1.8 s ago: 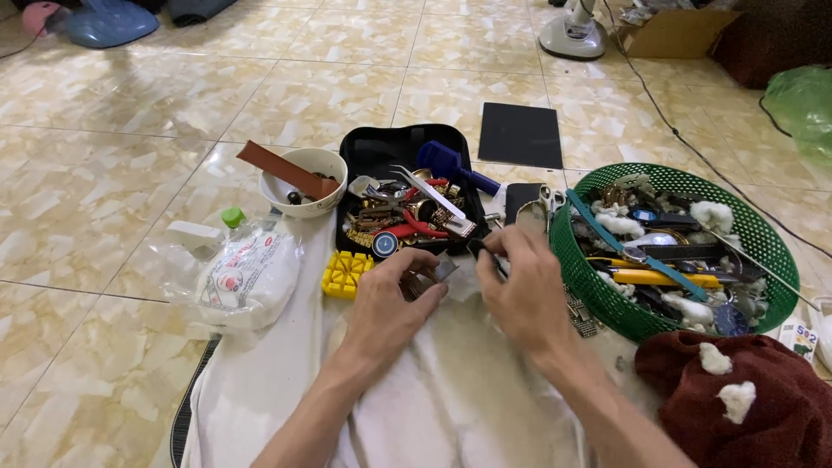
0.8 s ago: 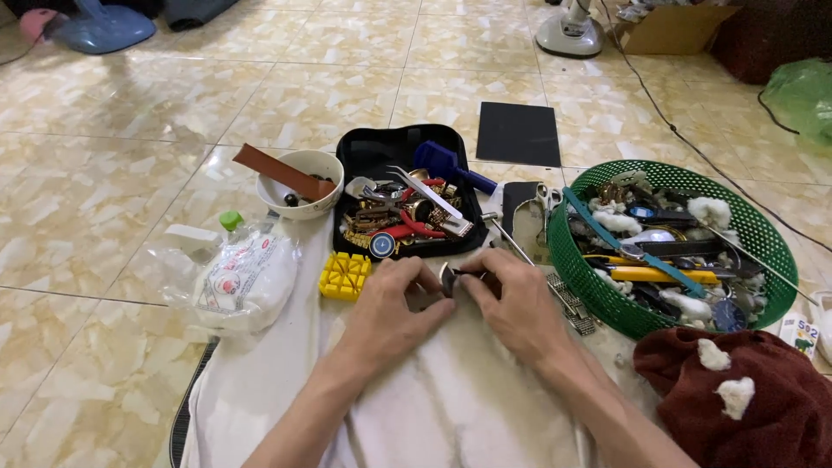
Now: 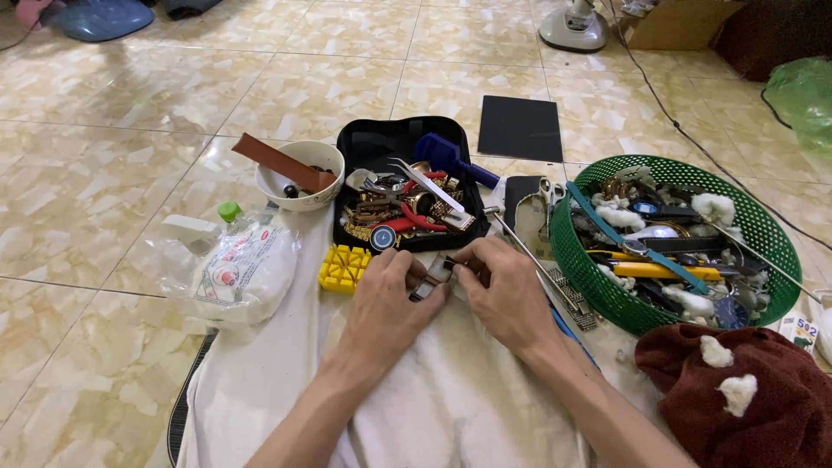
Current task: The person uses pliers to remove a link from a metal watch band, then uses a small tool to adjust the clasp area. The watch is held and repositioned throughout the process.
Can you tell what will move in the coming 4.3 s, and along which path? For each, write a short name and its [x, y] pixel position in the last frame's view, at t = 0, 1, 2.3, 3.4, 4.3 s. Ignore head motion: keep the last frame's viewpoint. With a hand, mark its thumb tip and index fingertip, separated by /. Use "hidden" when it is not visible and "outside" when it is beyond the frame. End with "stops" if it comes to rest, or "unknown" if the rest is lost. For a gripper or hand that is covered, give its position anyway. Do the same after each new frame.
small flat black strip: [460, 266] [463, 271] [468, 272] [470, 280] [478, 288]
left hand: [446, 288]/[422, 281] [448, 288]/[428, 273] [445, 277]/[445, 259] stops
right hand: [460, 270]/[453, 262] [469, 275]/[461, 268] [467, 279]/[460, 265] [462, 291]/[456, 282] [457, 296]/[451, 278]

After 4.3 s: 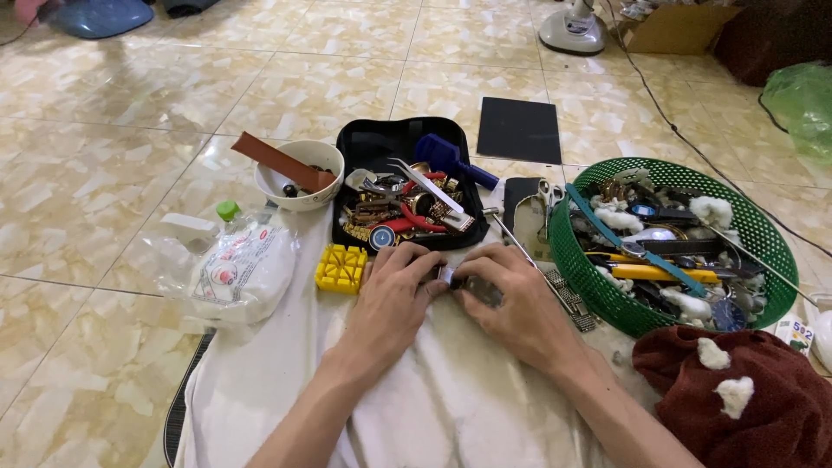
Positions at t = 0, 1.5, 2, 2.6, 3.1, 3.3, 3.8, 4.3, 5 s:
small flat black strip: [480, 287] [476, 274] [469, 274] [470, 267] [466, 272] [466, 270] hidden hidden hidden
right hand: [459, 295]/[454, 277] [485, 291]/[464, 270] [472, 279]/[455, 265] [473, 270]/[470, 260] [468, 270]/[464, 268] [472, 271]/[467, 268] stops

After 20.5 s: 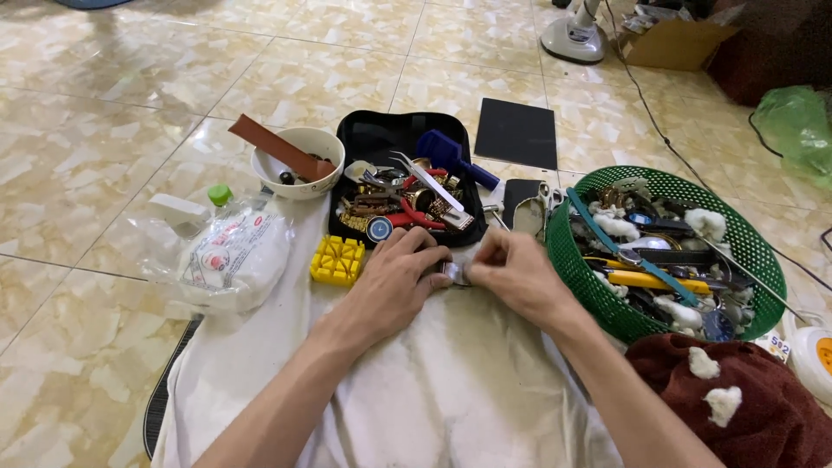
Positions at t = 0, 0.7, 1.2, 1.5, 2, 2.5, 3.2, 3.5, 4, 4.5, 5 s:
right hand: [462, 275]/[468, 267] [463, 282]/[468, 272] [463, 272]/[468, 266] [462, 275]/[466, 270] [464, 270]/[469, 264] [458, 276]/[462, 270] [462, 278]/[464, 271] [464, 283]/[467, 277] [464, 272]/[467, 264] [522, 236]/[518, 228] [510, 245]/[504, 239]

